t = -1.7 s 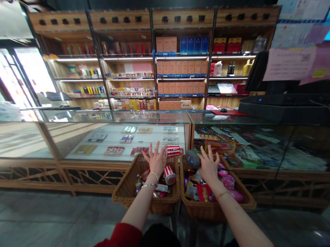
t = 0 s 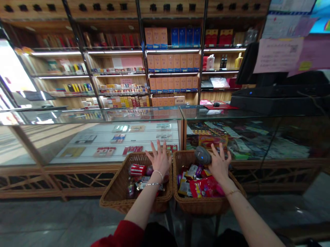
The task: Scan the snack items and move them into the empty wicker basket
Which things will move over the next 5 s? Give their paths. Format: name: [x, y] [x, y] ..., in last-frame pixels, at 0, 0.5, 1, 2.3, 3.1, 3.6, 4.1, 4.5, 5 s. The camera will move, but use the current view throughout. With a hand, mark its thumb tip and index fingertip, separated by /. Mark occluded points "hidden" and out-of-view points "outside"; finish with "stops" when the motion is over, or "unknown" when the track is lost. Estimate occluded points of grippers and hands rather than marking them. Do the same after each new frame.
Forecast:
gray handheld barcode scanner: [203, 155] [213, 156] [217, 156] [218, 157] [206, 156] [201, 159] stops
dark snack jar with black lid: hidden [202, 158] [202, 158] [200, 153] [185, 151] stops
right hand: [211, 161]/[206, 152] [220, 161]/[218, 154] [225, 163]/[222, 156] [225, 163]/[223, 157] [213, 161]/[210, 157] [209, 164]/[205, 160] stops

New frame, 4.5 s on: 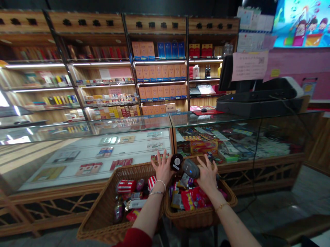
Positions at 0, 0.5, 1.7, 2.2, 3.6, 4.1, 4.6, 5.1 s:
gray handheld barcode scanner: [191, 169] [191, 169] [190, 166] [190, 164] [174, 170] [175, 171] [177, 169] [188, 164]
dark snack jar with black lid: [177, 162] [177, 162] [177, 161] [175, 160] [155, 163] [151, 167] [147, 171] [143, 175]
right hand: [199, 173]/[195, 169] [199, 173]/[194, 169] [199, 170]/[195, 165] [198, 170]/[194, 163] [183, 171]/[178, 166] [184, 173]/[179, 167] [186, 171]/[182, 165] [197, 169]/[191, 162]

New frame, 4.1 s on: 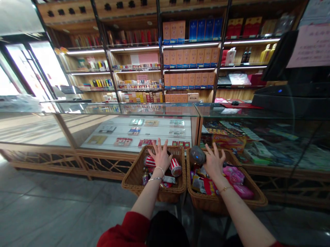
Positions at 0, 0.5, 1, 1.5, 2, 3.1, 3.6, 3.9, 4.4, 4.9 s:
gray handheld barcode scanner: [197, 156] [200, 154] [212, 152] [228, 154] [237, 155] [239, 155] [237, 156] [236, 156] [234, 155] [217, 156]
dark snack jar with black lid: [174, 148] [170, 151] [166, 154] stops
small purple egg-shaped candy: hidden hidden hidden hidden hidden [225, 162] [218, 159] [210, 151] [205, 150] [198, 148]
left hand: [171, 156]/[167, 141] [175, 153]/[168, 141] [187, 151]/[182, 139] [201, 156]/[197, 141] [216, 164]/[214, 148] [225, 169]/[223, 160] [215, 163]/[218, 156] [210, 156]/[211, 148] [206, 156]/[204, 145] [195, 153]/[196, 143]
right hand: [207, 159]/[202, 153] [210, 158]/[205, 152] [221, 158]/[216, 151] [236, 161]/[232, 154] [244, 163]/[241, 157] [245, 164]/[243, 159] [244, 165]/[242, 159] [243, 164]/[240, 159] [240, 162]/[238, 157] [227, 164]/[222, 157]

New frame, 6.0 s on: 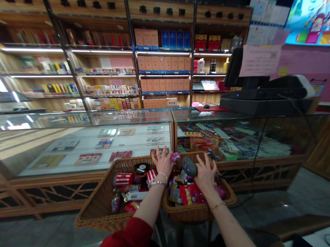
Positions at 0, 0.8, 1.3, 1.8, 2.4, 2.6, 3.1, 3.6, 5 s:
gray handheld barcode scanner: [189, 167] [189, 167] [189, 167] [189, 168] [189, 168] [189, 168] [190, 166] [191, 162] [182, 163]
small purple egg-shaped candy: [175, 157] [175, 157] [175, 157] [175, 157] [176, 158] [175, 157] [175, 155] [172, 154] [145, 156]
right hand: [199, 173]/[194, 166] [199, 174]/[194, 166] [199, 174]/[193, 167] [198, 173]/[193, 167] [198, 173]/[193, 167] [198, 173]/[193, 167] [199, 171]/[193, 163] [199, 168]/[195, 160] [190, 166]/[186, 161]

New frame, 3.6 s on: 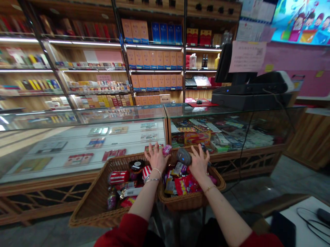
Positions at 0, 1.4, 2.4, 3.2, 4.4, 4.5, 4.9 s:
gray handheld barcode scanner: [184, 156] [176, 158] [181, 157] [200, 155] [207, 152] stops
small purple egg-shaped candy: [167, 150] [139, 153] hidden hidden hidden hidden hidden
round pink candy container: hidden hidden hidden [198, 165] [201, 162] [201, 162] [197, 155]
left hand: [169, 155]/[163, 148] [141, 158]/[133, 152] [144, 161]/[137, 153] [174, 157]/[169, 147] [205, 167]/[197, 161] [205, 167]/[197, 161] [200, 162]/[192, 152]
right hand: [193, 161]/[188, 154] [184, 160]/[180, 155] [188, 161]/[184, 156] [207, 160]/[204, 154] [213, 159]/[211, 154] stops

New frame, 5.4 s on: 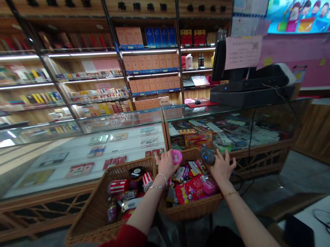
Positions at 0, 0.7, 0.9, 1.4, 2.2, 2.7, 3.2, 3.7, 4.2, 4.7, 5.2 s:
gray handheld barcode scanner: [207, 155] [184, 165] [184, 167] [183, 169] [183, 169] [183, 169] [184, 169] [184, 168] [185, 168] [181, 165] [176, 166]
round pink candy container: [176, 156] [170, 160] [170, 159] [170, 160] [170, 160] [171, 161] [170, 161] [170, 160] [166, 160] [160, 162] [148, 168]
left hand: [178, 162]/[174, 150] [171, 167]/[168, 152] [171, 167]/[168, 152] [171, 167]/[168, 152] [171, 167]/[169, 153] [171, 167]/[169, 153] [171, 167]/[169, 153] [171, 167]/[167, 153] [168, 166]/[165, 152] [162, 168]/[158, 155] [152, 172]/[143, 162]
right hand: [213, 161]/[211, 156] [194, 171]/[189, 162] [192, 170]/[188, 165] [193, 170]/[187, 166] [192, 171]/[187, 167] [192, 171]/[187, 167] [192, 171]/[187, 166] [192, 171]/[187, 164] [194, 171]/[189, 164] [190, 169]/[184, 161] [186, 169]/[180, 161]

